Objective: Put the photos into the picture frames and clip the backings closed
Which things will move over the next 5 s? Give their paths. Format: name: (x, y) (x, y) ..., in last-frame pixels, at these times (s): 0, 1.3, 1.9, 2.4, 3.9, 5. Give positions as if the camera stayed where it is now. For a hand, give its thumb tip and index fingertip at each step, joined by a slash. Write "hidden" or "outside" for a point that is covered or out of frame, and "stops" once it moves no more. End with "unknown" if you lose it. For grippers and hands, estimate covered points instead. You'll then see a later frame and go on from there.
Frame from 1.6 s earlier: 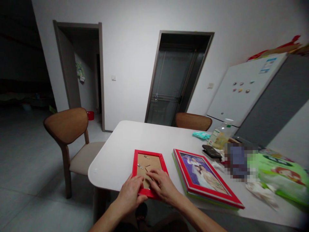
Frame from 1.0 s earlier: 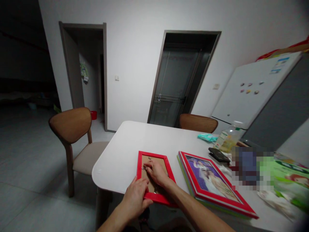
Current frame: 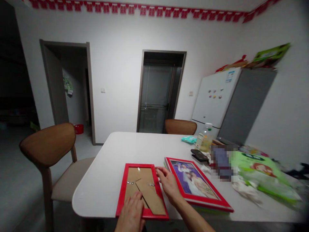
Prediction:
red picture frame: (142, 189) (185, 175) (144, 153) (146, 157) (142, 158) (155, 210)
brown backing board with stand: (142, 189) hidden hidden hidden hidden (155, 210)
wedding photo with red dress: hidden (185, 172) (144, 151) (146, 154) (143, 155) hidden
red picture frame: (195, 181) (188, 196) (145, 166) (144, 153) stops
green picture frame: (198, 207) (190, 201) (145, 169) (146, 171) stops
left hand: (140, 219)/(146, 202) (174, 196)/(169, 175) (134, 169)/(134, 157) (140, 143)/(130, 129) (141, 164)/(142, 165) outside/(168, 227)
right hand: (156, 169)/(153, 168) (203, 184)/(196, 182) (154, 157)/(151, 157) (152, 144)/(158, 126) (142, 175)/(140, 167) (168, 195)/(161, 188)

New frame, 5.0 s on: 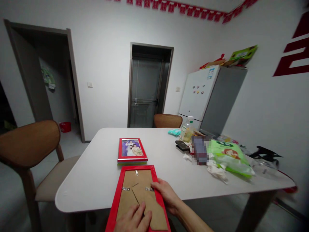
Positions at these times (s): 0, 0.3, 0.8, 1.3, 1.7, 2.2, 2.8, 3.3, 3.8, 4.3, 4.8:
red picture frame: (139, 198) (138, 193) (136, 186) (137, 184) (134, 184) (134, 184) (135, 187) (136, 186) (139, 203) (139, 187) (142, 186)
brown backing board with stand: (139, 198) (135, 192) (133, 185) (132, 184) (128, 183) (129, 183) (128, 187) (128, 184) (124, 185) (95, 190) (86, 192)
left hand: (143, 224)/(150, 212) (146, 215)/(150, 204) (142, 213)/(144, 193) (123, 196)/(122, 180) (122, 195)/(122, 179) (122, 195)/(122, 180) (123, 199)/(122, 182) (122, 198)/(122, 182) (122, 187)/(121, 178) (89, 186)/(90, 185) (128, 199)/(126, 179)
right hand: (151, 184)/(146, 179) (149, 179)/(147, 176) (148, 173)/(147, 166) (147, 175)/(144, 174) (139, 200)/(134, 198) (125, 181)/(124, 179) (133, 168)/(133, 167) (137, 189)/(137, 181) (132, 184)/(131, 177) (150, 180)/(150, 171) (151, 176)/(149, 165)

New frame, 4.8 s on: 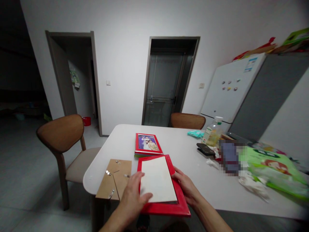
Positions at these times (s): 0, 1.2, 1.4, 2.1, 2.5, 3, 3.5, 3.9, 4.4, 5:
brown backing board with stand: (116, 179) (116, 179) (116, 179) (116, 179) (116, 179) (116, 179) (116, 179) (117, 181) (129, 177) (160, 181)
wedding photo with red dress: (157, 180) (137, 181) (137, 181) (134, 164) (155, 175) (162, 182) (160, 183) (162, 182) (162, 182) hidden
left hand: (147, 193)/(144, 174) (122, 192)/(123, 184) (129, 200)/(133, 186) (125, 179)/(129, 168) (146, 183)/(144, 175) (153, 212)/(154, 191) (154, 217)/(156, 194) (105, 202)/(109, 182) (122, 197)/(126, 181) (158, 204)/(156, 193)
right hand: (171, 175)/(168, 164) (174, 177)/(174, 175) (174, 177)/(173, 174) (156, 180)/(151, 178) (169, 171)/(163, 168) (170, 173)/(163, 171) (167, 174)/(169, 172) (139, 184)/(138, 177) (140, 192)/(136, 179) (173, 194)/(165, 184)

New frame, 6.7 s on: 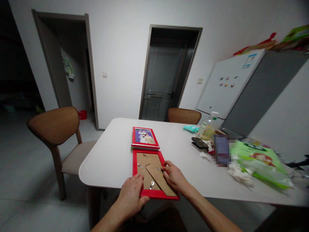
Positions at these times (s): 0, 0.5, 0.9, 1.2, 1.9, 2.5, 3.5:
red picture frame: (151, 173) (150, 173) (149, 173) (150, 173) (149, 175) (151, 177) (195, 168)
left hand: (147, 200)/(146, 181) (145, 199)/(145, 183) (145, 199)/(145, 183) (144, 200)/(144, 183) (142, 203)/(143, 182) (158, 213)/(157, 187) (181, 182)/(177, 167)
right hand: (164, 171)/(159, 171) (155, 192)/(148, 189) (154, 194)/(148, 187) (142, 167)/(139, 168) (145, 155)/(146, 158) (155, 155)/(154, 156) (203, 163)/(198, 160)

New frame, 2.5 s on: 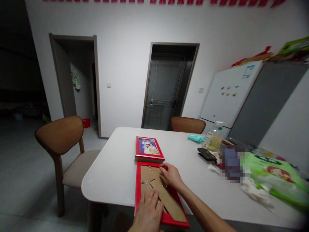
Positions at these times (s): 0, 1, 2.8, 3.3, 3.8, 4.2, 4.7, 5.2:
red picture frame: (157, 192) (206, 184) (199, 183) stops
red picture frame: (149, 148) (149, 148) (160, 174) (157, 190) (155, 190) stops
brown backing board with stand: hidden hidden (163, 174) (161, 189) (157, 189) (157, 188) (155, 185) (155, 185)
left hand: outside/(164, 205) (190, 199)/(185, 181) (165, 200)/(168, 184) (168, 219)/(172, 209) (167, 223)/(170, 210) (148, 206)/(148, 199) (147, 203)/(148, 199) (146, 202)/(148, 190)
right hand: (161, 167)/(159, 168) (212, 177)/(207, 173) (175, 166)/(168, 158) (171, 188)/(167, 176) (171, 187)/(166, 184) (166, 181)/(163, 183) (157, 207)/(152, 206) (144, 182)/(143, 183)

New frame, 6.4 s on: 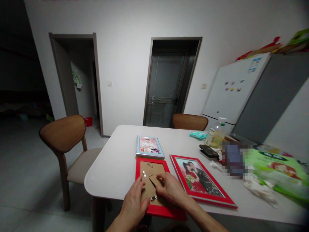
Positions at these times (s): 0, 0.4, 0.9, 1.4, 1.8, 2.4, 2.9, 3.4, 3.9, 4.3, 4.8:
red picture frame: (157, 187) (159, 205) (157, 187) (160, 177) (160, 182) (161, 185) stops
brown backing board with stand: (154, 182) (146, 176) (120, 178) (115, 178) stops
wedding photo with purple background: hidden hidden (156, 183) (158, 173) (138, 172) (139, 179) (139, 179) (135, 164) (163, 181) (160, 181) (158, 182)
left hand: (144, 199)/(146, 183) (132, 171)/(130, 165) (109, 175)/(107, 170) (165, 196)/(160, 172) (132, 176)/(132, 162) (124, 189)/(127, 179) (134, 202)/(140, 184) (134, 172)/(134, 163) (147, 192)/(148, 177) (151, 203)/(154, 188) (130, 204)/(132, 183)
right hand: (159, 186)/(156, 178) (152, 173)/(150, 165) (171, 180)/(169, 169) (168, 166)/(170, 155) (173, 172)/(173, 162) (170, 178)/(168, 174) (150, 179)/(151, 167) (146, 166)/(145, 162) (170, 173)/(165, 167) (168, 171)/(164, 171) (161, 172)/(162, 168)

